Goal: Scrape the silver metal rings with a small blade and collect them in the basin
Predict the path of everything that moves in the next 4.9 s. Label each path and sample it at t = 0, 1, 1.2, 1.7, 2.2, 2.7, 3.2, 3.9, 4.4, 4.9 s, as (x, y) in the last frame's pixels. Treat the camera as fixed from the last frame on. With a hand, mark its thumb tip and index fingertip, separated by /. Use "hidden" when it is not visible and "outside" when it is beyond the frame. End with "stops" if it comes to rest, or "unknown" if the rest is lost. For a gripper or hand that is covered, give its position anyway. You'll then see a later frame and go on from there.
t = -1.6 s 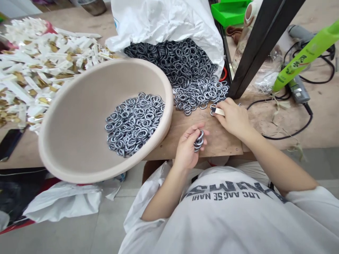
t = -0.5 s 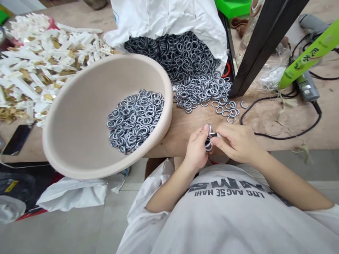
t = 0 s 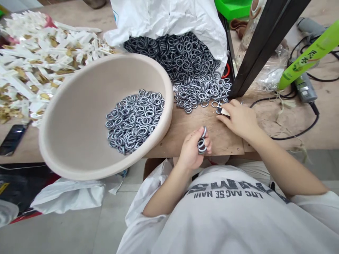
small blade with cream handle: (223, 111) (218, 127) (216, 132) (216, 139) (223, 105) (219, 119) (220, 119) (216, 136) (220, 122) (231, 111)
handful of silver rings: (202, 143) (210, 146) (208, 143) (209, 144) (209, 145) (196, 132) (209, 146) (209, 143) (213, 146) (198, 139)
left hand: (206, 127)/(207, 137) (210, 128)/(212, 141) (206, 126)/(209, 139) (208, 126)/(208, 139) (211, 131)/(214, 142) (207, 127)/(205, 128) (213, 130)/(215, 141) (211, 128)/(210, 138) (218, 135)/(215, 148) (199, 125)/(202, 127)
right hand: (219, 115)/(222, 111) (208, 131)/(210, 130) (213, 135)/(214, 136) (211, 141)/(218, 145) (216, 109)/(221, 107) (214, 123)/(221, 129) (211, 124)/(212, 126) (215, 137)/(220, 143) (221, 122)/(226, 132) (224, 113)/(229, 117)

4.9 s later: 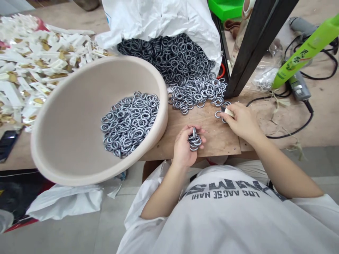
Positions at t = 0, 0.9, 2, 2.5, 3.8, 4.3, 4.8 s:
small blade with cream handle: (227, 111) (222, 119) (220, 113) (221, 127) (229, 121) (219, 114) (224, 112)
handful of silver rings: (194, 140) (207, 145) (194, 142) (209, 147) (202, 140) hidden hidden
left hand: (195, 126)/(198, 128) (211, 129)/(210, 139) (194, 127)/(198, 129) (214, 133)/(213, 138) (207, 128)/(208, 136) unknown
right hand: (220, 114)/(225, 117) (213, 123)/(214, 129) (214, 117)/(216, 120) (210, 130)/(209, 131) (226, 123)/(229, 119) (216, 118)/(218, 112) (216, 121)/(219, 119)

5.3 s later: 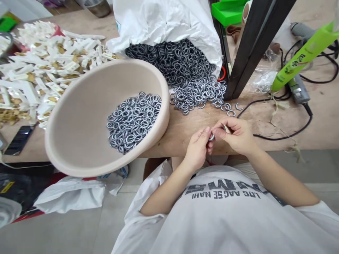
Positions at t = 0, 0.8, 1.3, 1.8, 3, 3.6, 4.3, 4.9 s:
small blade with cream handle: (226, 128) (222, 117) (226, 114) (222, 124) (236, 111) (220, 126) (213, 136) (223, 111)
handful of silver rings: (211, 136) (214, 143) (199, 134) (212, 130) (202, 136) (208, 133) (207, 134) (198, 136)
left hand: (213, 127)/(211, 138) (211, 132)/(211, 145) (201, 123)/(205, 126) (211, 126)/(212, 139) (206, 127)/(210, 126) (209, 124)/(211, 134) (208, 123)/(207, 135) (200, 127)/(198, 134)
right hand: (213, 131)/(213, 130) (219, 121)/(225, 129) (219, 117)/(221, 120) (211, 126)/(212, 125) (230, 114)/(232, 113) (208, 130)/(208, 127) (206, 141)/(217, 144) (221, 114)/(223, 112)

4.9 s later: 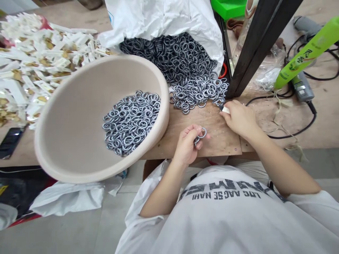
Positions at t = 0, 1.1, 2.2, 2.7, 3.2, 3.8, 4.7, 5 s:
small blade with cream handle: (225, 109) (214, 125) (223, 109) (202, 101) (221, 111) (220, 111) (228, 116) (217, 122)
handful of silver rings: (200, 137) (205, 135) (201, 146) hidden hidden hidden hidden hidden
handful of silver rings: hidden hidden hidden hidden hidden (202, 115) (210, 122) (209, 124)
left hand: (202, 127)/(200, 135) (205, 120)/(207, 134) (204, 132)/(203, 146) (144, 120)/(139, 105) (187, 115)/(189, 113) (205, 119)/(205, 119) (210, 122)/(210, 125) (207, 122)/(210, 131)
right hand: (222, 113)/(225, 110) (212, 130)/(212, 130) (221, 112)/(222, 119) (203, 103)/(202, 101) (214, 115)/(219, 120) (210, 114)/(208, 111) (209, 120)/(212, 118) (206, 126)/(207, 122)

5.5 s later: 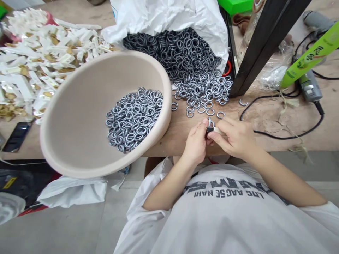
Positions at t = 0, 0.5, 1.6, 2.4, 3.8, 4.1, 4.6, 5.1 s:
small blade with cream handle: (213, 130) (229, 121) (224, 122) (224, 113) (223, 112) (213, 116) (218, 116) (225, 120)
handful of silver rings: (210, 126) (213, 128) (211, 129) (207, 127) (212, 133) (194, 130) (195, 132) (211, 132)
left hand: (208, 117)/(209, 129) (213, 123)/(214, 129) (213, 122)/(212, 134) (208, 126)/(210, 125) (211, 123)/(209, 137) (193, 121)/(195, 129) (198, 122)/(196, 122) (211, 122)/(212, 133)
right hand: (209, 136)/(218, 137) (214, 125)/(214, 125) (218, 126)/(219, 128) (221, 116)/(223, 110) (218, 119)/(223, 127) (209, 119)/(212, 112) (214, 120)/(218, 121) (213, 125)/(215, 124)

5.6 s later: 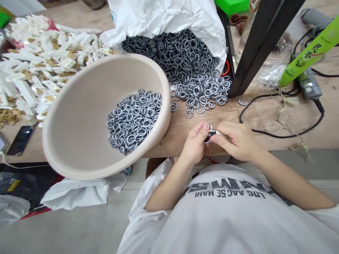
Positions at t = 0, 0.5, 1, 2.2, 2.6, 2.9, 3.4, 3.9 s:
small blade with cream handle: (215, 133) (203, 111) (221, 124) (215, 108) (225, 133) (228, 136) (221, 139) (212, 122)
handful of silver rings: (209, 134) (188, 137) (207, 137) (189, 138) (212, 141) (210, 140) (204, 141) (203, 144)
left hand: (211, 124)/(210, 136) (188, 126)/(187, 131) (207, 122)/(209, 132) (191, 125)/(194, 128) (214, 122)/(217, 134) (214, 125)/(212, 135) (207, 127)/(209, 138) (207, 132)/(205, 142)
right hand: (213, 134)/(222, 140) (205, 113)/(204, 112) (210, 124)/(214, 127) (208, 113)/(210, 114) (217, 133)/(213, 131) (216, 144)/(213, 135) (212, 145)/(220, 139) (204, 125)/(212, 126)

